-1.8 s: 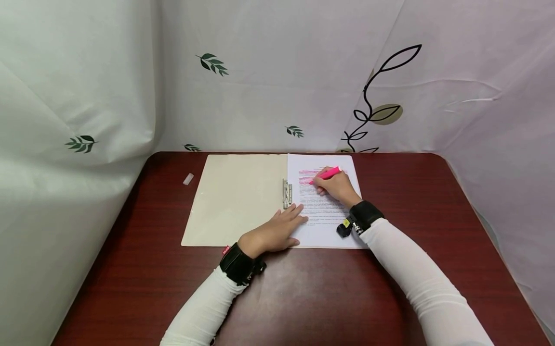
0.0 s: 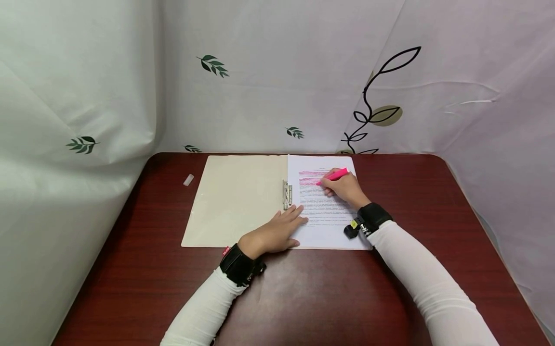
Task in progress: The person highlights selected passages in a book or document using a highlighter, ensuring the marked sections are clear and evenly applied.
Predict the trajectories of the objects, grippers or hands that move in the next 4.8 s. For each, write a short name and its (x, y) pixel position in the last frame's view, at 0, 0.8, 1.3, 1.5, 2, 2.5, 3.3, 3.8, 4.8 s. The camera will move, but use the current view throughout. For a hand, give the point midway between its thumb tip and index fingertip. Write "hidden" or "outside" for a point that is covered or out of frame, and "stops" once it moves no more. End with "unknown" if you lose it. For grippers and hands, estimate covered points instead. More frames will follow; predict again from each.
pink highlighter: (335, 176) (339, 176) (342, 176) (344, 176) (346, 177) (349, 176) (353, 176) (356, 176) (359, 177)
right hand: (320, 182) (323, 182) (327, 182) (328, 182) (331, 182) (333, 182) (337, 183) (340, 183) (344, 182)

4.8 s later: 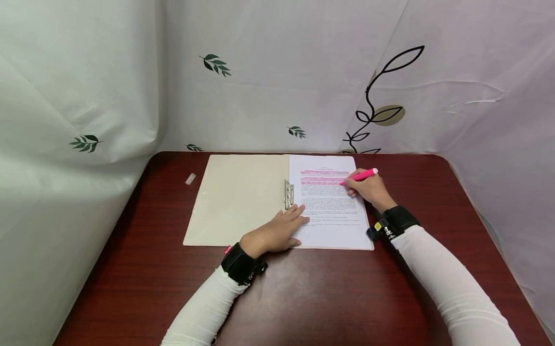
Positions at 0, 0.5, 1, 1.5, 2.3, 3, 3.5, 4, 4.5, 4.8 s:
pink highlighter: (361, 177) (364, 176) (366, 177) (369, 177) (373, 177) (375, 173) (362, 162) (342, 166) (326, 172) (322, 174)
right hand: (346, 182) (348, 182) (351, 182) (353, 182) (356, 182) (357, 173) (342, 164) (323, 168) (310, 176) (305, 179)

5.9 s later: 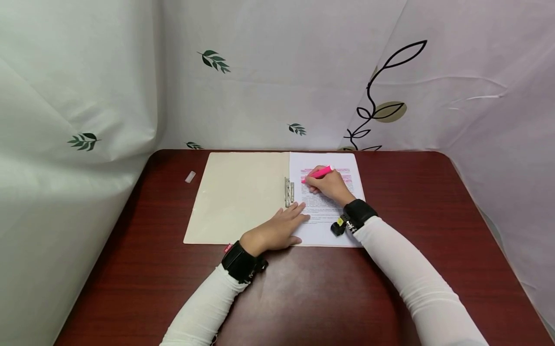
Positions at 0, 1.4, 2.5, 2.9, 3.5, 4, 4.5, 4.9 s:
pink highlighter: (319, 174) (324, 173) (329, 173) (331, 174) (334, 174) (338, 173) (340, 174) (343, 174)
right hand: (304, 181) (309, 180) (313, 180) (316, 180) (320, 180) (322, 180) (326, 181) (328, 181)

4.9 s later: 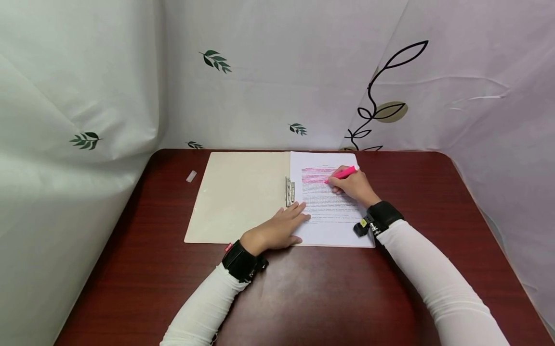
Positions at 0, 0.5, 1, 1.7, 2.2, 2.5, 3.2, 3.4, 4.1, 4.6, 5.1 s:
pink highlighter: (343, 174) (346, 173) (349, 173) (354, 174) (357, 174) (358, 174) (363, 175) (366, 174) (371, 175) (373, 175) (376, 175)
right hand: (329, 181) (332, 181) (335, 181) (339, 182) (341, 182) (343, 181) (348, 180) (350, 181) (355, 182) stops

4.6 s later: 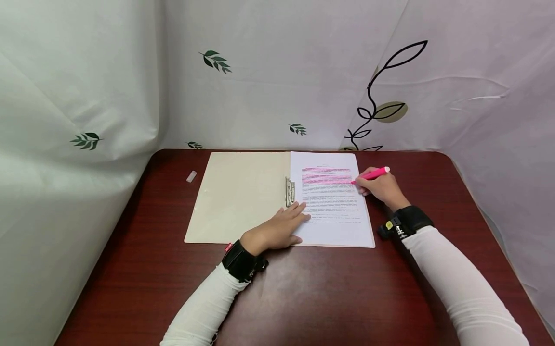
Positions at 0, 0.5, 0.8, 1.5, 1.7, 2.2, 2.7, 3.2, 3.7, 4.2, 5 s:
pink highlighter: (373, 175) (376, 175) (389, 169) (404, 191) (406, 195) stops
left hand: (303, 230) (303, 230) (303, 230) (303, 230) (303, 230) (303, 230) (305, 228) (357, 237) (363, 242) (358, 231) (357, 233)
right hand: (356, 181) (358, 179) (369, 168) (386, 186) (390, 188) stops

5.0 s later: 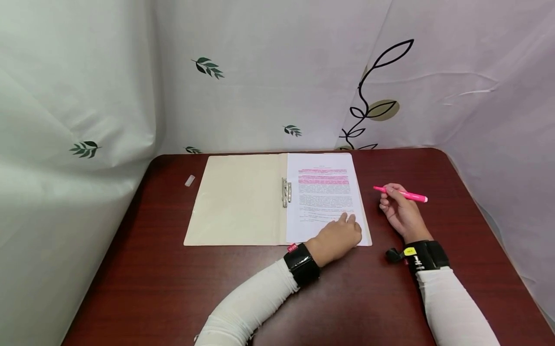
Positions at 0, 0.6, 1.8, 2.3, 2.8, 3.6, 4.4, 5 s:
printed page with pink highlighting: (325, 197) (325, 197) (325, 196) (325, 196) (325, 196) (322, 189) (306, 191) (285, 184)
left hand: (353, 231) (352, 234) (360, 226) (357, 222) (356, 219) (329, 205) (292, 209) (262, 216)

